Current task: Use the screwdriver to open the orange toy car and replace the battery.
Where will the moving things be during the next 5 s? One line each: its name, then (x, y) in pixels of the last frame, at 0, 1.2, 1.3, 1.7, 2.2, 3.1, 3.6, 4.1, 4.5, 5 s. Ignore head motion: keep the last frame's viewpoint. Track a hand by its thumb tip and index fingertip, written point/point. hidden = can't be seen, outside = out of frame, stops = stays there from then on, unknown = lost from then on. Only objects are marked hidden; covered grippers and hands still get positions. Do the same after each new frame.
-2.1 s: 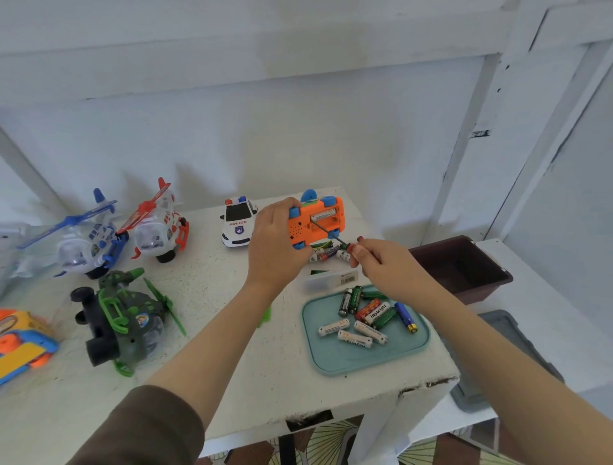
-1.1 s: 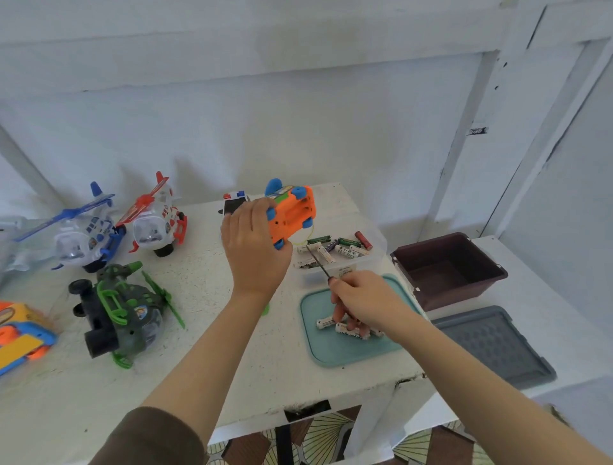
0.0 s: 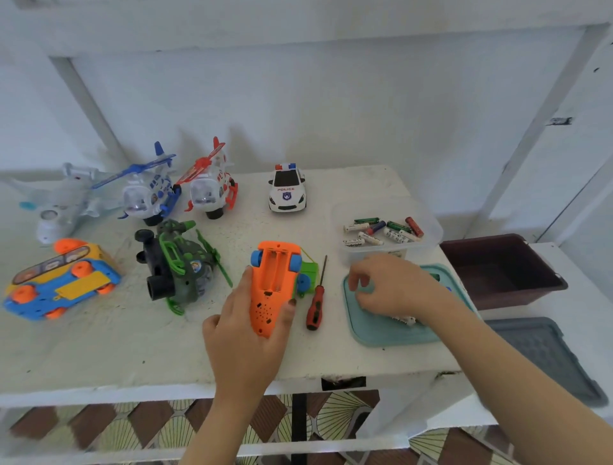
orange toy car: (274, 286) (287, 289) (287, 289) (287, 290) (287, 291) (286, 290) (285, 293) (281, 289) (279, 288) (275, 289)
white AA battery: hidden (288, 268) (288, 268) (287, 268) (288, 270) (289, 272) (286, 268) (284, 264) (278, 268) (273, 267)
white AA battery: hidden hidden hidden hidden hidden (357, 286) (286, 275) (273, 280) (267, 271) (261, 270)
left hand: (291, 300)/(254, 269) (307, 317)/(262, 248) (306, 319)/(263, 250) (309, 320)/(263, 249) (310, 321)/(262, 248) (307, 325)/(270, 256) (311, 321)/(258, 249) (307, 319)/(256, 252) (307, 319)/(254, 251) (311, 324)/(249, 250)
right hand: (357, 289)/(349, 285) (287, 256)/(287, 247) (286, 258)/(283, 245) (287, 258)/(284, 248) (291, 264)/(283, 258) (353, 279)/(348, 279) (271, 269)/(278, 262) (269, 290)/(263, 266) (263, 285)/(282, 240) (263, 281)/(276, 243)

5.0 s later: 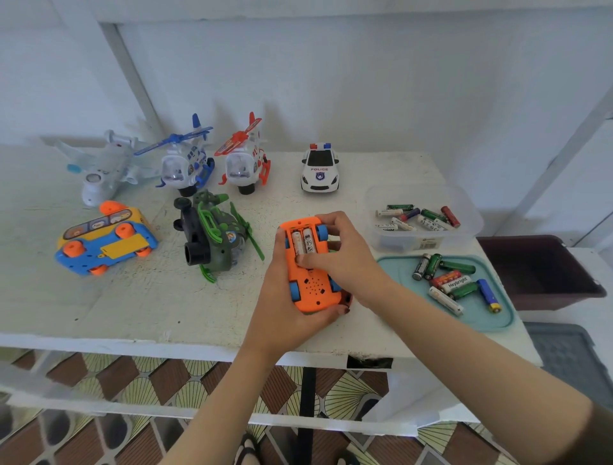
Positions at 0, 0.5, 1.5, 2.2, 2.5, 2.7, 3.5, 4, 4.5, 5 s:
orange toy car: (310, 264) (285, 253) (285, 252) (287, 252) stops
green battery cover: (344, 253) (344, 253) (330, 257) (289, 209) (269, 228) (271, 229) (267, 229) stops
white AA battery: (309, 242) (282, 236) (283, 236) (286, 236) hidden hidden hidden hidden hidden hidden
white AA battery: (298, 244) (272, 240) (273, 240) (276, 239) hidden hidden hidden hidden hidden hidden
left hand: (343, 301)/(287, 223) (316, 286)/(263, 226) (314, 283)/(258, 225) (320, 282)/(263, 222) (318, 285)/(268, 223) (323, 283)/(269, 221) (325, 284)/(286, 233) (324, 284)/(284, 233) (321, 286)/(284, 238) (321, 287)/(279, 232)
right hand: (298, 255)/(312, 220) (329, 234)/(343, 245) (337, 243)/(345, 255) (313, 211)/(323, 227) (294, 228)/(306, 244) (296, 228)/(302, 243) (298, 222)/(310, 237) (287, 245)/(303, 240) (287, 253)/(305, 240) (285, 252)/(281, 228)

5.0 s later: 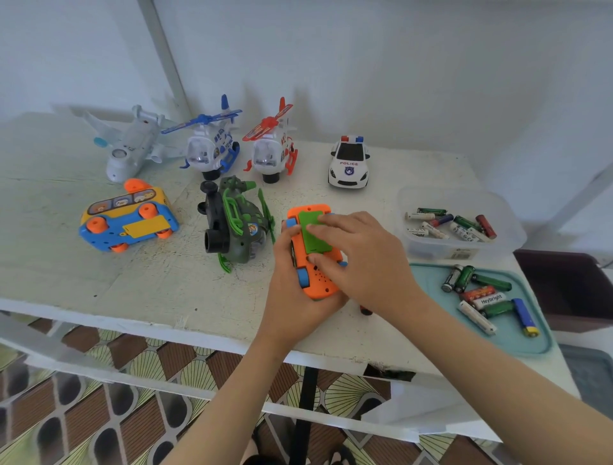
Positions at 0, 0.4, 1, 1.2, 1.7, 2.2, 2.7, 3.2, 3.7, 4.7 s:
red-handled screwdriver: (366, 309) (366, 309) (366, 309) (366, 309) (366, 309) (366, 309) (366, 309) (373, 268) (376, 205) (348, 215)
left hand: (345, 289)/(306, 229) (345, 291)/(307, 229) (345, 292)/(302, 226) (342, 292)/(302, 227) (346, 284)/(303, 224) (343, 287)/(307, 229) (352, 285)/(311, 229) (347, 287)/(310, 233) (350, 288)/(309, 229) (352, 286)/(324, 238)
right hand: (312, 250)/(310, 224) (317, 252)/(310, 235) (320, 253)/(313, 235) (312, 248)/(306, 235) (327, 265)/(310, 231) (318, 251)/(306, 229) (358, 235)/(348, 233) (370, 262)/(391, 284) (381, 175)/(388, 162) (350, 195)/(352, 178)

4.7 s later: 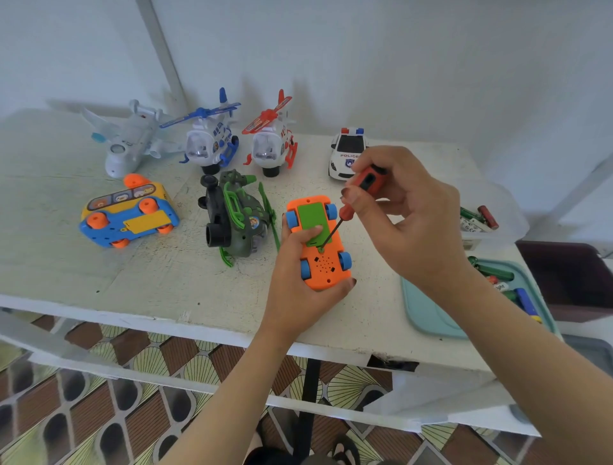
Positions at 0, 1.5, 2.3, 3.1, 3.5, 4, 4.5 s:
red-handled screwdriver: (351, 204) (335, 203) (329, 210) (335, 206) (336, 202) (337, 204) (341, 206)
right hand: (352, 184)/(355, 167) (347, 177)/(327, 133) (332, 172)/(312, 144) (321, 174)/(314, 140) (333, 181)/(317, 139) (338, 181)/(327, 135) (348, 162)/(333, 136)

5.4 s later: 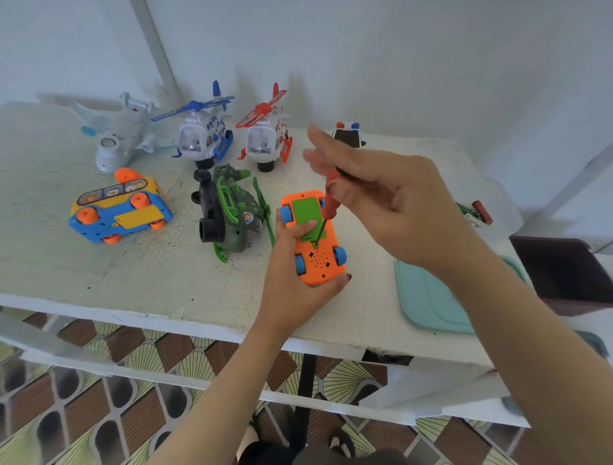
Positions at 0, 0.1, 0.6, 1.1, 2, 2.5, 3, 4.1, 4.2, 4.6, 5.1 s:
orange toy car: (312, 238) (313, 238) (312, 237) (313, 237) (313, 238) (311, 240) (314, 256) (322, 260) stops
red-handled screwdriver: (330, 202) (331, 205) (332, 200) (342, 199) (341, 192) (351, 192) (354, 194) (371, 195) (370, 195) (368, 195) (376, 196)
green battery cover: (308, 219) (308, 219) (308, 219) (308, 219) (309, 219) (305, 223) (300, 246) (307, 252) stops
left hand: (349, 273)/(318, 226) (349, 274)/(318, 227) (350, 274)/(318, 226) (352, 274)/(319, 228) (353, 274)/(320, 224) (365, 274)/(319, 224) (296, 266)/(257, 199) (317, 285)/(299, 236) (318, 286)/(299, 236) (319, 287)/(302, 241) (319, 286)/(302, 242)
right hand: (333, 182)/(318, 130) (324, 177)/(317, 128) (337, 173)/(310, 128) (335, 144)/(342, 162) (364, 148)/(341, 147) (349, 150)/(354, 156) (360, 159)/(347, 134) (364, 144)/(382, 169) (387, 142)/(375, 160) (379, 138)/(368, 167) (383, 144)/(384, 163)

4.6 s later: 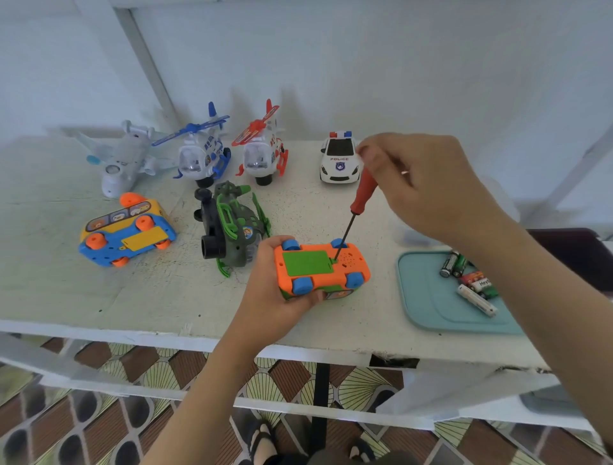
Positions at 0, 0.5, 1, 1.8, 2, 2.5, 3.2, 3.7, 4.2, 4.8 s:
red-handled screwdriver: (359, 203) (368, 203) (362, 204) (357, 205) (359, 205) (367, 212) (355, 207) (354, 208) (373, 213) (350, 209)
right hand: (364, 149)/(358, 176) (370, 153)/(373, 171) (369, 174)/(355, 128) (370, 170)/(344, 134) (359, 166)/(359, 174) (370, 171)/(344, 164) (336, 177)/(357, 183) (360, 182)/(341, 131) (374, 151)/(407, 189) (361, 158)/(326, 131)

